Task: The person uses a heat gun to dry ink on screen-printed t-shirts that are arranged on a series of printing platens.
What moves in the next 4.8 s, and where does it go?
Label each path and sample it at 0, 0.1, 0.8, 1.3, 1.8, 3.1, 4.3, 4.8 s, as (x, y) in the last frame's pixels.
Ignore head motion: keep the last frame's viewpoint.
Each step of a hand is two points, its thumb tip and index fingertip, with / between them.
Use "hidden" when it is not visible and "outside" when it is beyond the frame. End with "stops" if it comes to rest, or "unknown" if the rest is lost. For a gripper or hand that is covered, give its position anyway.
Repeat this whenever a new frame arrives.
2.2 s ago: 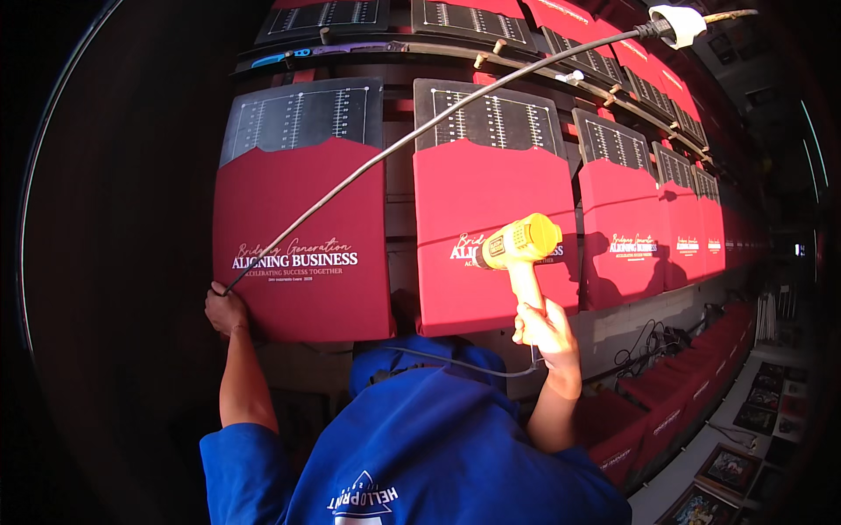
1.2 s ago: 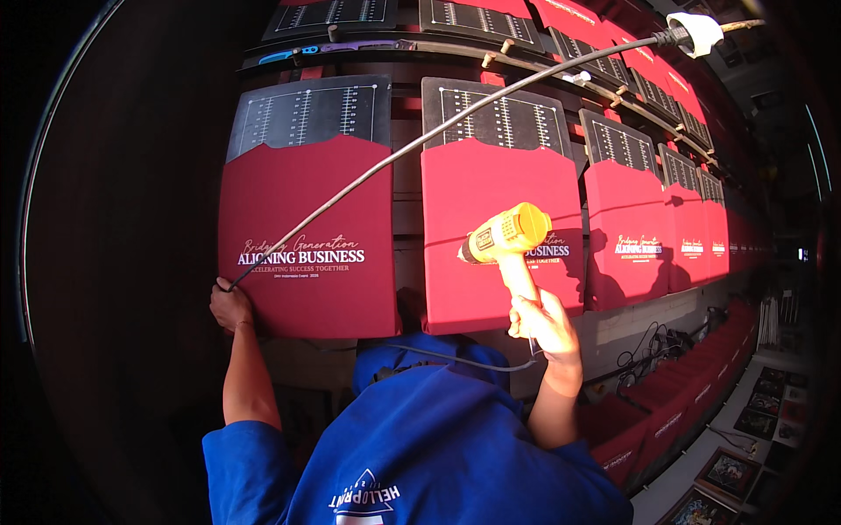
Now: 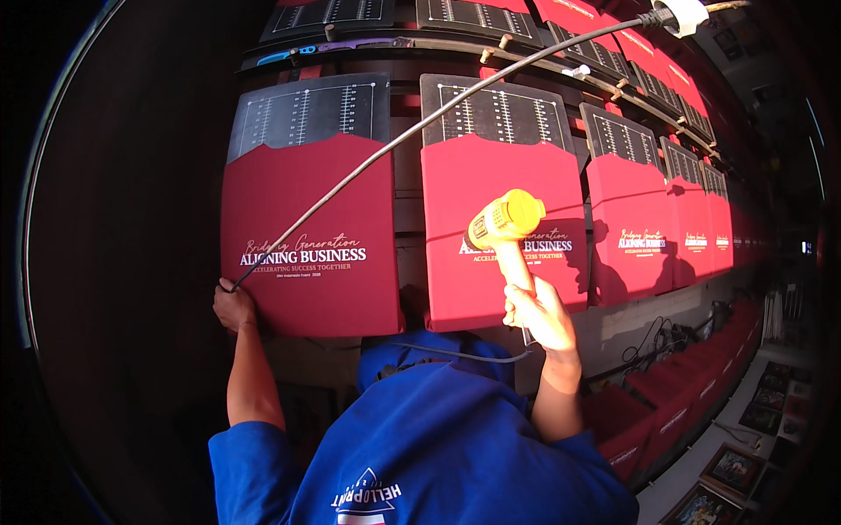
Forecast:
orange heat gun: (505, 230) (504, 232) (544, 262) (547, 262) (564, 263) (576, 266) (211, 244) (214, 248)
gray power cord: (414, 130) (409, 130) (377, 131) (374, 121) (373, 110) (347, 78) (137, 276) (128, 258)
right hand: (508, 286)/(509, 292) (506, 292)/(507, 296) (538, 314)/(537, 319) (536, 315)/(534, 318) (554, 312)/(551, 316) (559, 311)/(553, 315) (228, 291)/(240, 294) (228, 300)/(242, 299)

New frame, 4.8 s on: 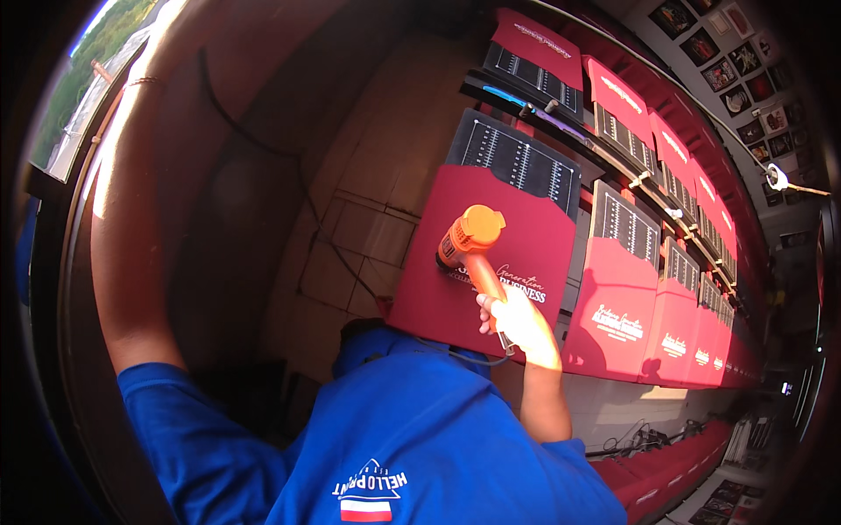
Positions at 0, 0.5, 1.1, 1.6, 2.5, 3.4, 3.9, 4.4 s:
orange heat gun: (473, 244) (460, 242) (473, 241) (482, 245) (495, 247) (510, 254) (519, 259) (524, 267)
gray power cord: (302, 184) (292, 174) (296, 177) (297, 177) (296, 172) (294, 172) (292, 172) (287, 173)
left hand: (231, 5)/outside (216, 7)/outside (222, 5)/outside (216, 5)/outside (210, 0)/outside outside outside outside
right hand: (479, 297)/(480, 300) (471, 296)/(471, 301) (482, 295)/(482, 298) (492, 299)/(491, 299) (499, 302)/(498, 302) (514, 309)/(514, 311) (520, 313)/(519, 317) (527, 318)/(527, 322)

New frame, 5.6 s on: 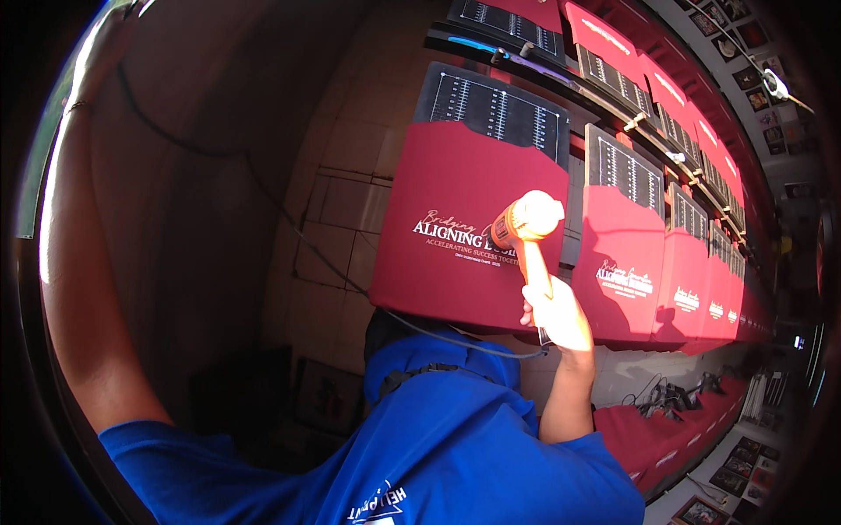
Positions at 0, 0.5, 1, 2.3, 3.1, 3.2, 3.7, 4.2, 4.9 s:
orange heat gun: (526, 230) (538, 232) (547, 237) (567, 246) (569, 257) (567, 254) (571, 251) (575, 258) (585, 252)
gray power cord: (250, 164) (250, 166) (251, 169) (509, 28) (585, 130) (585, 128) (568, 131) stops
right hand: (528, 289)/(528, 292) (539, 291)/(536, 293) (545, 293)/(541, 295) (549, 294)/(546, 298) (543, 302)/(538, 301) (544, 301)/(540, 299) (546, 294)/(544, 291) (549, 302)/(545, 302) (559, 294)/(553, 292)

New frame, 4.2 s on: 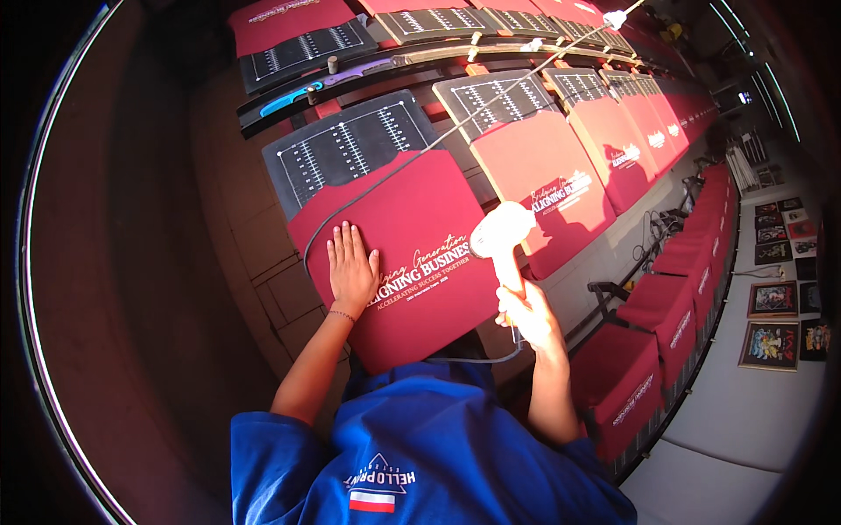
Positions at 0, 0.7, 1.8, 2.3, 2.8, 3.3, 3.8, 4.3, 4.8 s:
orange heat gun: (502, 238) (507, 226) (511, 233) (483, 268) (480, 269) (469, 273) (459, 277) (448, 282) (429, 291)
gray power cord: (423, 151) (423, 151) (423, 151) (423, 151) (423, 151) (423, 151) (423, 151) (436, 155) (449, 132)
left hand: (375, 253)/(354, 228) (396, 252)/(382, 223) (417, 291)/(419, 259) (395, 327)/(384, 295) (386, 327)/(368, 298) (387, 335)/(369, 306) (388, 337)/(375, 312) (346, 208)/(337, 203) (305, 255)/(300, 261)
right hand: (506, 292)/(503, 291) (509, 280)/(503, 278) (512, 286)/(508, 284) (495, 321)/(493, 324) (484, 324)/(485, 325) (476, 330)/(476, 330) (471, 334)/(468, 333) (459, 342)/(458, 340) (445, 353)/(451, 354)

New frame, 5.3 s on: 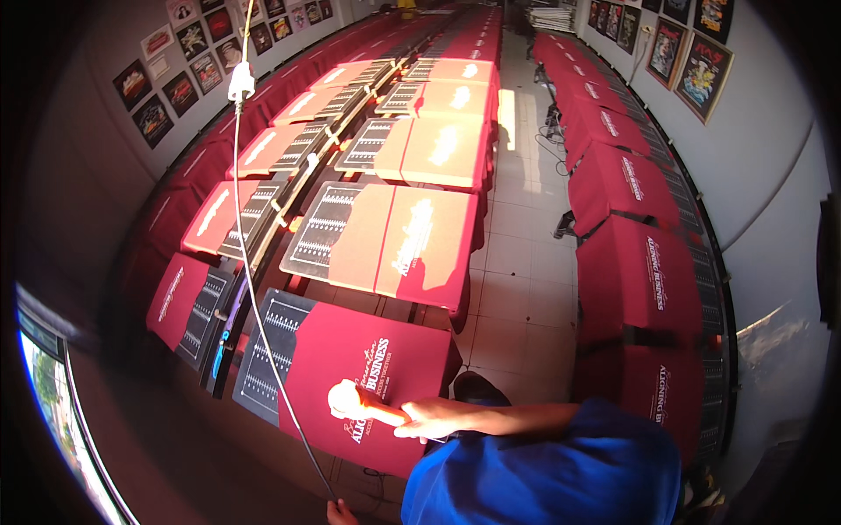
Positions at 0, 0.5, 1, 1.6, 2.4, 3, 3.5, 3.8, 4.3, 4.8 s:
orange heat gun: (357, 404) (543, 272) (687, 339) (683, 466) (679, 468) (682, 465) (677, 464) (678, 463) (680, 456) (681, 456)
gray power cord: (256, 315) (397, 248) (537, 237) (570, 205) (570, 189) (581, 193) (579, 192) (580, 191) (596, 197) (589, 190)
left hand: (350, 502)/(337, 498) (443, 444)/(439, 445) (523, 331)/(507, 346) (585, 234)/(580, 247) (593, 210)/(588, 219) (603, 219)/(593, 220) (606, 223)/(594, 219) (607, 224)/(596, 218) (620, 220)/(605, 233) (611, 217)/(601, 232)
right hand: (397, 429)/(410, 429) (537, 317)/(532, 312) (673, 363)/(670, 354) (674, 460)/(669, 469) (671, 456)/(662, 463) (672, 455)/(663, 459) (668, 455)/(659, 460) (669, 454)/(661, 459) (670, 446)/(661, 453) (671, 447)/(662, 453)

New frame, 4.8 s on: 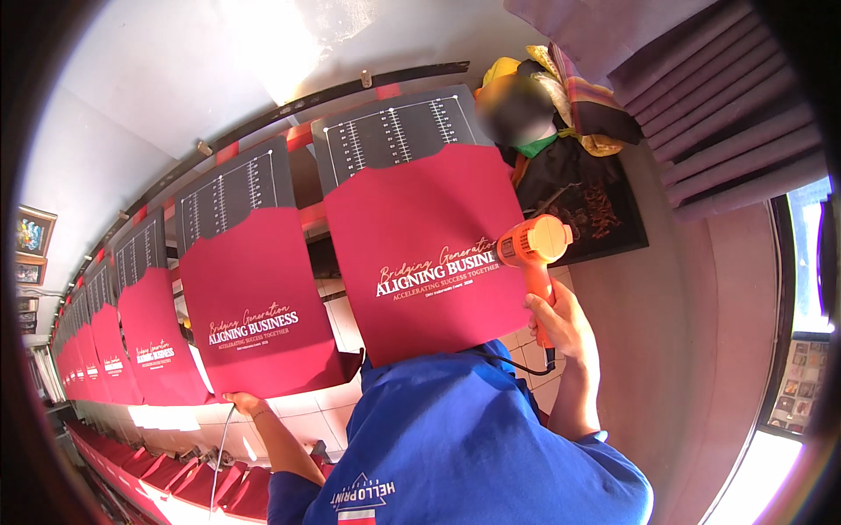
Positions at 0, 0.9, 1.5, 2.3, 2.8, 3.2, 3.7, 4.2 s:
orange heat gun: (534, 249) (523, 249) (508, 257) (503, 250) (482, 256) (475, 258) (478, 267) (491, 259)
gray power cord: (221, 446) (222, 448) (210, 451) (180, 429) (183, 432) stops
left hand: (219, 393)/(237, 384) (219, 394)/(234, 382) (208, 396)/(219, 405) (199, 357)/(208, 368) stops
right hand: (531, 297)/(530, 292) (523, 297)/(523, 290) (508, 305)/(509, 297) (500, 299)/(499, 294) (480, 306)/(483, 298) (473, 309)/(477, 300) (476, 319)/(480, 308) (490, 307)/(493, 302)

